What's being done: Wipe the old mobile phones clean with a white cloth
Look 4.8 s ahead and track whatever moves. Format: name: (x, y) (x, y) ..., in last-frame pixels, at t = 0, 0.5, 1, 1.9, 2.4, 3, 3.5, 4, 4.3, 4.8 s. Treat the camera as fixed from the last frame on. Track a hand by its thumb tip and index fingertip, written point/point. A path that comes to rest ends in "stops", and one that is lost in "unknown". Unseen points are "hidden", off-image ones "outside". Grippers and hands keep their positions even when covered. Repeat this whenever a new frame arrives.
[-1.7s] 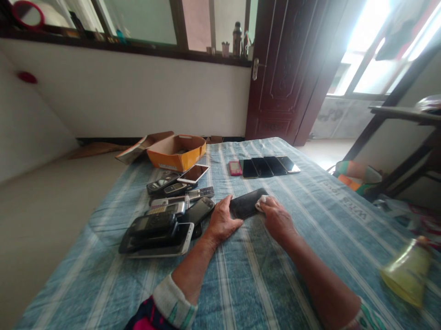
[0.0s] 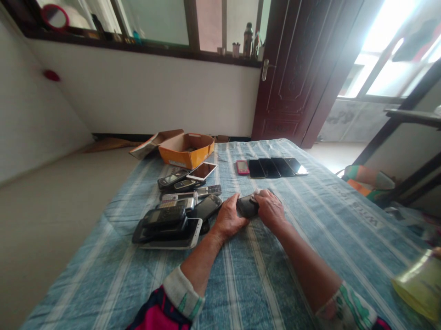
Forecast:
right hand: (259, 202)/(253, 203) (268, 200)/(261, 200) (257, 203)/(251, 203) (261, 208)/(252, 206) stops

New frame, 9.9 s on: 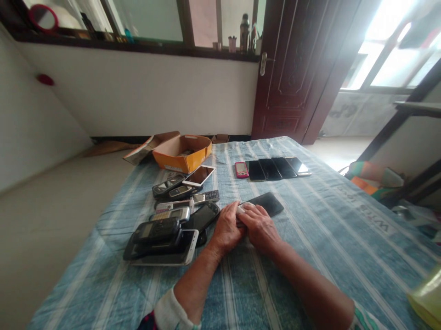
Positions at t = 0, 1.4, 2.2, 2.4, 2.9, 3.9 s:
small white cloth: (240, 213) (247, 215) (242, 219) (243, 220) (257, 218) (253, 217)
left hand: (244, 226)/(243, 203) (241, 229)/(242, 201) (240, 213)/(244, 204) (238, 212)/(242, 203) (238, 213)/(244, 203) (242, 218)/(244, 204)
right hand: (245, 220)/(235, 219) (254, 226)/(241, 222) (248, 228)/(233, 220) (252, 226)/(237, 221) (260, 221)/(253, 226) (255, 221)/(250, 228)

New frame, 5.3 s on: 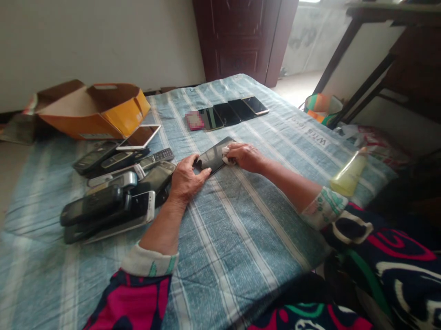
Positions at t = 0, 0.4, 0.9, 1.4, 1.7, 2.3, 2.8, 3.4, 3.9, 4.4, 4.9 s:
small white cloth: (228, 154) (216, 165) (222, 163) (210, 168) (201, 172) hidden hidden hidden hidden hidden (214, 152)
left hand: (209, 169)/(202, 156) (208, 166)/(202, 157) (208, 164)/(203, 158) (200, 159)/(200, 159) (194, 156)/(201, 164) (189, 156)/(199, 165) (188, 157)/(198, 163) (188, 162)/(185, 155) (206, 174)/(201, 163) (212, 176)/(200, 161) (212, 178)/(200, 162)
right hand: (232, 157)/(229, 164) (220, 167)/(219, 175) (228, 163)/(225, 170) unknown

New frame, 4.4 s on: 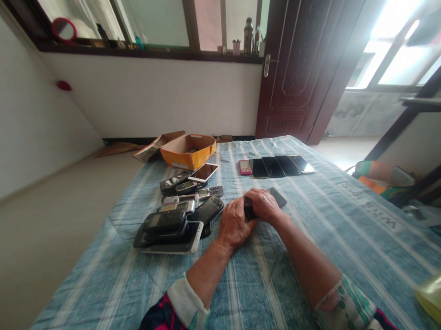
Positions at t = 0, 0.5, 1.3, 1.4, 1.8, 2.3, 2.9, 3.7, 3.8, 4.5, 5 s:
small white cloth: hidden (260, 195) (259, 197) (252, 202) (257, 198) (269, 193) (271, 196) (277, 208) (272, 208) (280, 203) (275, 205)
right hand: (252, 200)/(246, 202) (266, 194)/(259, 196) (264, 196)/(259, 198) (258, 198)/(253, 201) (261, 196)/(256, 199) (274, 190)/(271, 193) (278, 195)/(275, 197) (278, 206)/(279, 211) (274, 208)/(275, 213) (283, 200)/(285, 205) (277, 204)/(279, 209)

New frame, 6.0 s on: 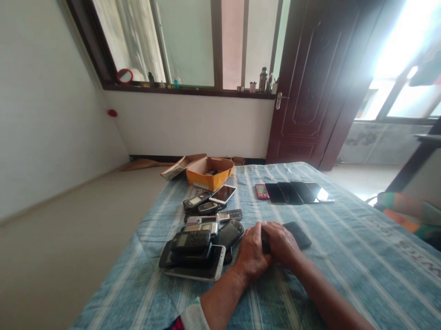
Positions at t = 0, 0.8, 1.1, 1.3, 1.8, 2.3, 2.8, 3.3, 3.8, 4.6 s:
small white cloth: hidden hidden (272, 232) (285, 228) (266, 232) (273, 231) (279, 230) (286, 229) (275, 234) (274, 233)
left hand: (272, 256)/(264, 224) (274, 256)/(265, 223) (275, 257)/(264, 222) (275, 257)/(264, 223) (276, 256)/(266, 226) (277, 254)/(268, 228) (276, 255)/(268, 226) (278, 262)/(266, 227) stops
right hand: (270, 231)/(261, 233) (270, 232)/(262, 232) (277, 229)/(271, 231) (289, 225)/(284, 228) (272, 232)/(268, 234) (267, 235)/(261, 234) (269, 232)/(265, 233) (292, 228)/(287, 230) (278, 232)/(273, 233) (280, 231)/(273, 232)

